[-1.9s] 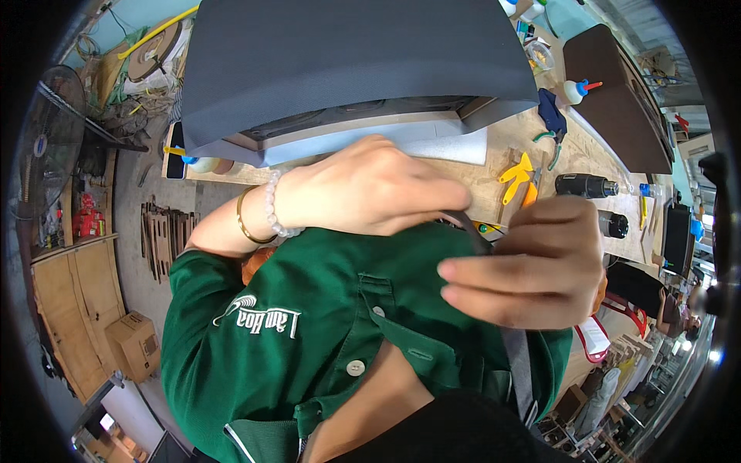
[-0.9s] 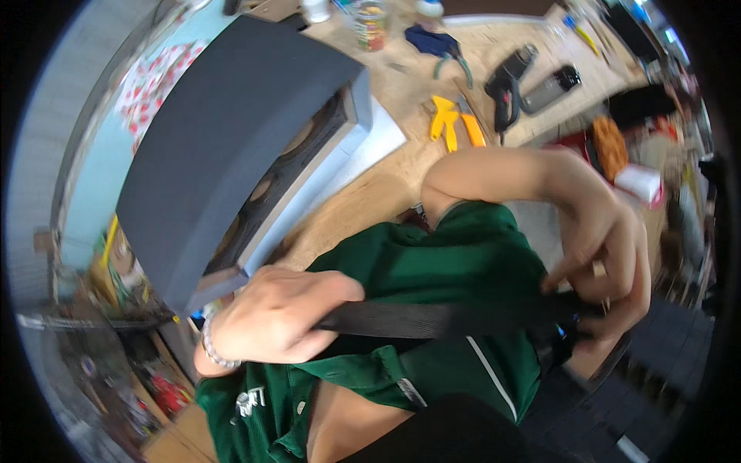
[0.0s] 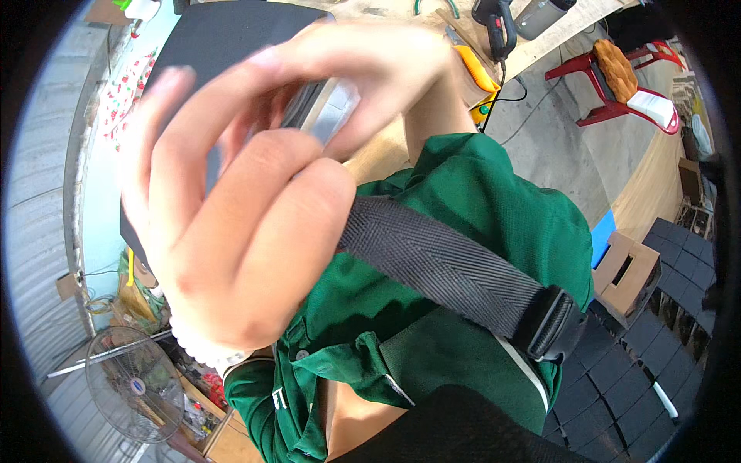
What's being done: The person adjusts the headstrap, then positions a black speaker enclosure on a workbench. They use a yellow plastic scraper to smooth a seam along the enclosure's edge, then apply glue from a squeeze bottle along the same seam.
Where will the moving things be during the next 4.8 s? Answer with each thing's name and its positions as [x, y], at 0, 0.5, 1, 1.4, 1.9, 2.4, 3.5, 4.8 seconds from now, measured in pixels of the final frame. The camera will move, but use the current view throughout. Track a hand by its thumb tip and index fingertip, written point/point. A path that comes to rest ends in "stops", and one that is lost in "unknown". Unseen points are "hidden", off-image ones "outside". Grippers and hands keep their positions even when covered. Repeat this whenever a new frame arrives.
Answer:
left hand: [346, 204]/[325, 160] [396, 147]/[390, 115] [369, 157]/[344, 116] [313, 104]/[309, 85] [293, 140]/[297, 105] [276, 217]/[288, 127] [340, 270]/[358, 279] [333, 353]/[324, 316]
right hand: [318, 157]/[242, 126] [497, 225]/[501, 253] [565, 223]/[555, 245] [432, 130]/[478, 94] [632, 300]/[578, 207] [486, 391]/[614, 274] [538, 355]/[603, 250] [548, 440]/[620, 290]

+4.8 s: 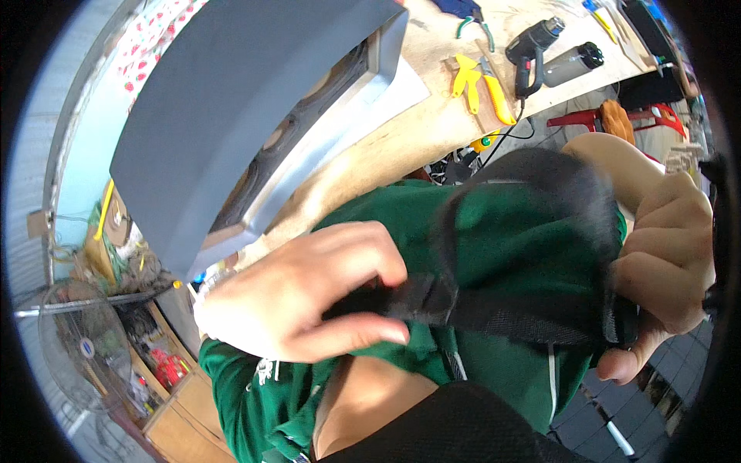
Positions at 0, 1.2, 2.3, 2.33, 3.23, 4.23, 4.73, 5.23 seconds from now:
round orange cushion: hidden hidden [260, 317] [260, 317] [260, 317] [260, 317] [318, 324] [288, 325]
left hand: [383, 325]/[385, 281] [261, 213]/[249, 213] [359, 142]/[353, 134] [361, 149]/[354, 139] [317, 286]/[311, 291] [297, 263]/[314, 261] [361, 310]/[365, 319] [317, 301]/[314, 307]
right hand: [597, 389]/[635, 271] [404, 252]/[410, 226] [540, 401]/[523, 417] [498, 354]/[479, 370] [536, 235]/[526, 258] [423, 192]/[403, 211] [434, 187]/[436, 188] [460, 247]/[460, 248]

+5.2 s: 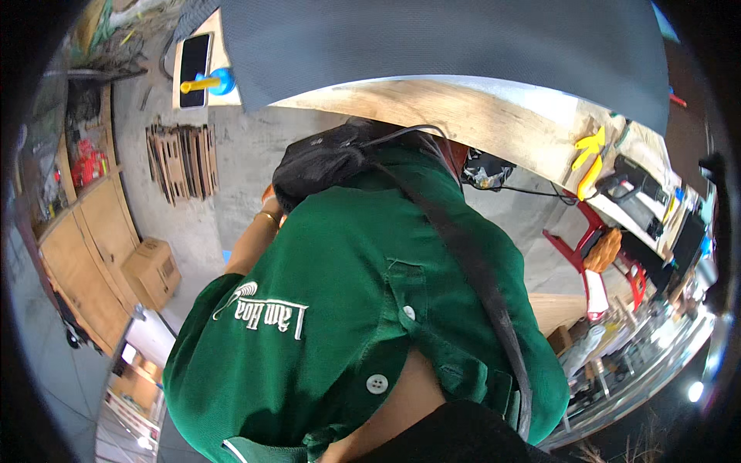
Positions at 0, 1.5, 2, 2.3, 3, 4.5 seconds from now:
round orange cushion: [269, 194] hidden hidden hidden [321, 155] [349, 183]
red plastic chair: [367, 306] [367, 306] [423, 161] [456, 160] [459, 242] [364, 281]
left hand: [300, 178]/[289, 179] [343, 174]/[346, 167] [321, 150]/[320, 147] [328, 159]/[329, 154] [338, 172]/[340, 171] [336, 190]/[312, 188]
right hand: [462, 229]/[460, 228] [447, 213]/[441, 214] [405, 225]/[404, 227] [441, 217]/[438, 216] [460, 236]/[464, 236] [452, 105]/[431, 93]

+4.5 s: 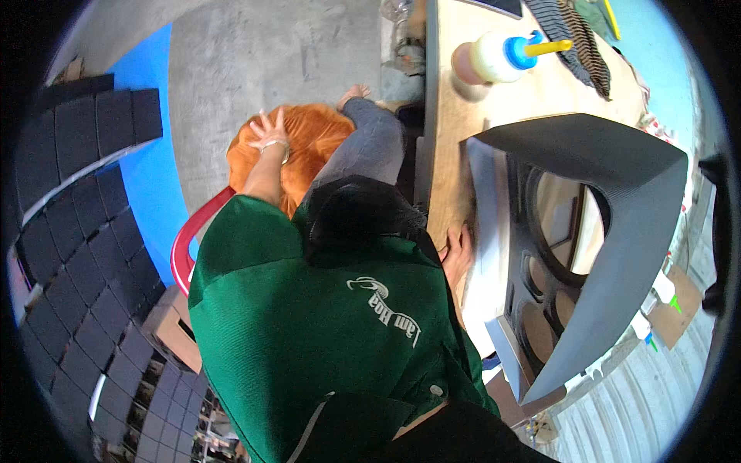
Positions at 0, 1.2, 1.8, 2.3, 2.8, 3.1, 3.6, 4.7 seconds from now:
round orange cushion: [295, 150] [293, 175] [293, 186] [289, 200] [273, 238] [291, 199] [327, 183] [327, 183]
white backrest pad: [195, 249] [195, 249] [227, 264] [217, 270] [213, 265] [213, 265] [213, 265] hidden
left hand: [285, 139]/[281, 111] [291, 239]/[285, 238] [304, 231]/[291, 227] [294, 250]/[286, 243] [340, 193]/[337, 179] [344, 159]/[346, 148] [346, 158]/[348, 148] [398, 106]/[398, 103]

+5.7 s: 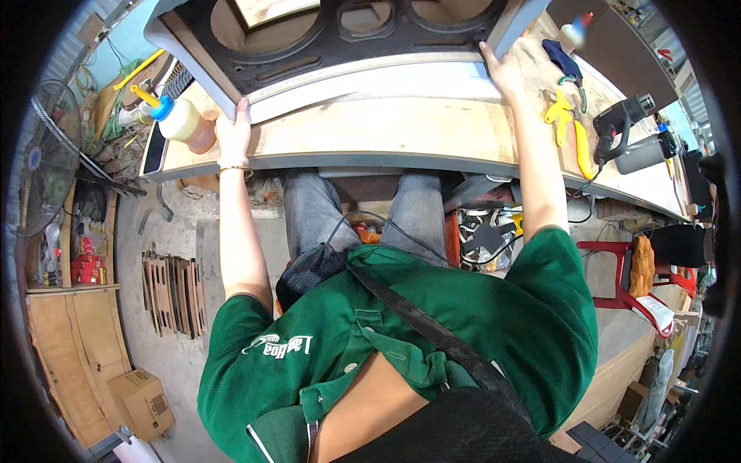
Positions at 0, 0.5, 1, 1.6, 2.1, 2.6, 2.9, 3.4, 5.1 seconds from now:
black speaker enclosure: [353, 35] [374, 76] [487, 82] [480, 74] [480, 76] [472, 67] [439, 85] [395, 71] [408, 58]
left hand: [243, 100]/[241, 104] [239, 109]/[238, 112] [244, 114]/[238, 110] [259, 112]/[253, 107] [258, 111]/[252, 110] [257, 113]/[249, 112] [256, 113]/[252, 113] [247, 110]/[238, 111] unknown
right hand: [481, 45]/[491, 53] [520, 101]/[528, 103] [529, 102]/[532, 110] [534, 104]/[541, 114] [368, 251]/[342, 233] [394, 232]/[377, 225] [429, 191]/[415, 183] [528, 110]/[536, 115] [425, 209]/[436, 210]

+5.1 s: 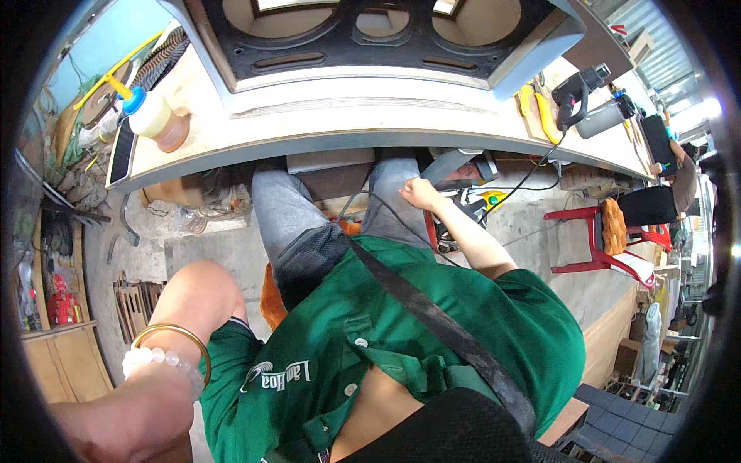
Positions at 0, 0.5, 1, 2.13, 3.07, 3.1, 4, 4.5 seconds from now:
black speaker enclosure: [376, 41] [376, 41] [376, 41] [364, 36] [374, 59] [373, 59] [362, 53] [367, 45]
right hand: [399, 193]/[409, 194] [412, 212]/[422, 218] [395, 206]/[402, 205] [529, 95]/[528, 96] [492, 84]/[496, 86] [492, 84]/[497, 86] [490, 83]/[498, 87] [433, 66]/[438, 55]

